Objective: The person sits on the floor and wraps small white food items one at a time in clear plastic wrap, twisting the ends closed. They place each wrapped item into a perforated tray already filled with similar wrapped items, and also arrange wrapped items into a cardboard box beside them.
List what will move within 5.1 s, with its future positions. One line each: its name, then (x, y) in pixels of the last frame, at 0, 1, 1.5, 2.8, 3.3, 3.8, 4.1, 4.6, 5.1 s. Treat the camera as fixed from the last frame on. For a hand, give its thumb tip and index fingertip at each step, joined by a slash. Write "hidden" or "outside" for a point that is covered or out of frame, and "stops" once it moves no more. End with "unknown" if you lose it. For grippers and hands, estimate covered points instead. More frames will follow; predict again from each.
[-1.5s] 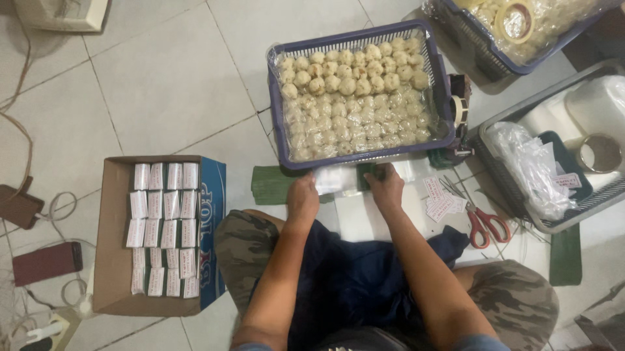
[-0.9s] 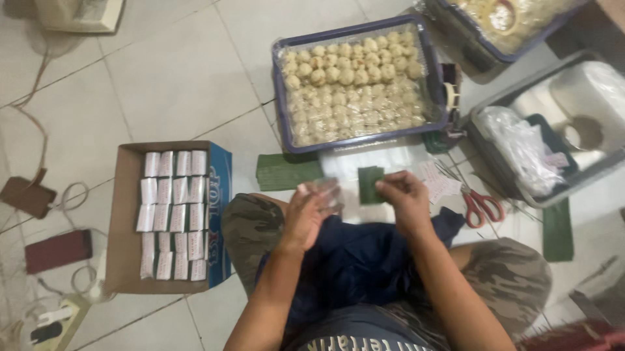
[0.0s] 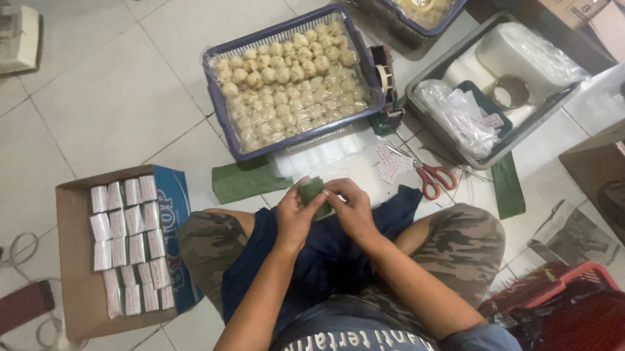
green leaf-wrapped packet: (314, 196) (316, 202) (302, 200) (274, 207) (312, 205) (331, 201) (331, 185) (330, 178) (313, 203)
small clear plastic sleeve: (316, 200) (317, 204) (304, 202) (276, 208) (312, 205) (331, 201) (331, 185) (330, 178) (313, 203)
white label with red print: hidden hidden (387, 145) (281, 205) hidden hidden hidden hidden hidden
left hand: (322, 197)/(312, 178) (325, 198)/(316, 181) (307, 194)/(298, 180) (288, 194)/(273, 181) (312, 201)/(310, 192) (322, 194)/(323, 191) (328, 192)/(326, 185) (329, 192)/(327, 184) (321, 204)/(318, 196)
right hand: (328, 194)/(326, 189) (380, 163)/(384, 157) (386, 150)/(387, 147) (295, 210)/(291, 188) (328, 206)/(313, 188) (396, 112)/(394, 113) (400, 124)/(397, 121) (388, 138)/(384, 133) (335, 201)/(329, 185)

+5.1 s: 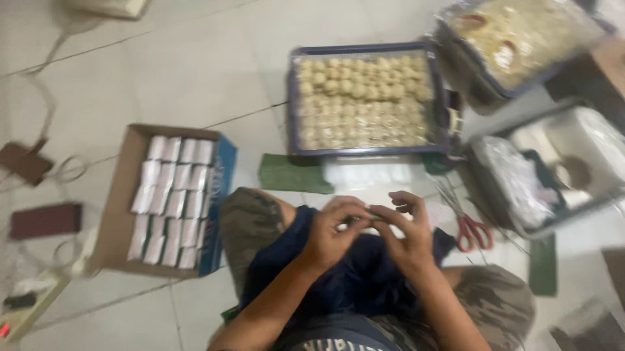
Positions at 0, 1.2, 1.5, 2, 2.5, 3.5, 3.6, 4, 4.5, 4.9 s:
translucent white wrapping sheet: (369, 199) (369, 199) (369, 199) (371, 213) (376, 212) (299, 74) (298, 74) (325, 113) (359, 200) (357, 195)
small white food ball: hidden hidden hidden (302, 90) (302, 90) (297, 91) (296, 90) (325, 117) (374, 200) (356, 201)
left hand: (368, 221)/(368, 212) (184, 235)/(187, 233) (235, 188)/(226, 176) (388, 233)/(388, 233) (376, 213)/(377, 217) (306, 91)/(304, 89) (305, 93)/(304, 94) (332, 129)/(324, 122) (359, 196)/(361, 191) (354, 191)/(360, 172)
right hand: (379, 223)/(379, 206) (354, 207)/(356, 192) (419, 203)/(420, 198) (415, 208)/(415, 204) (396, 207)/(396, 203) (389, 218)/(388, 215) (389, 218)/(387, 215) (386, 212)/(387, 209) (369, 207)/(382, 187) (364, 219)/(367, 204)

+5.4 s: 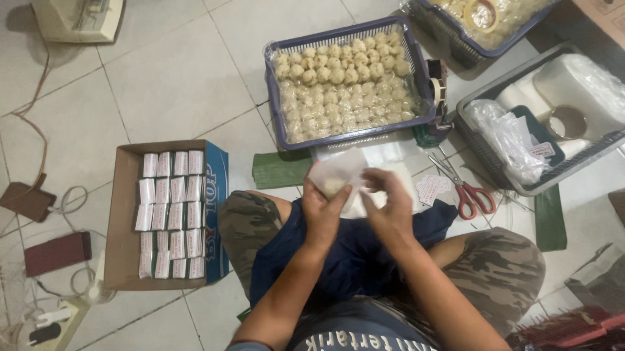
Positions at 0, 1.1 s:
translucent white wrapping sheet: (339, 176) (350, 197)
small white food ball: (334, 186) (349, 197)
left hand: (348, 188)/(326, 163) (343, 190)/(337, 177)

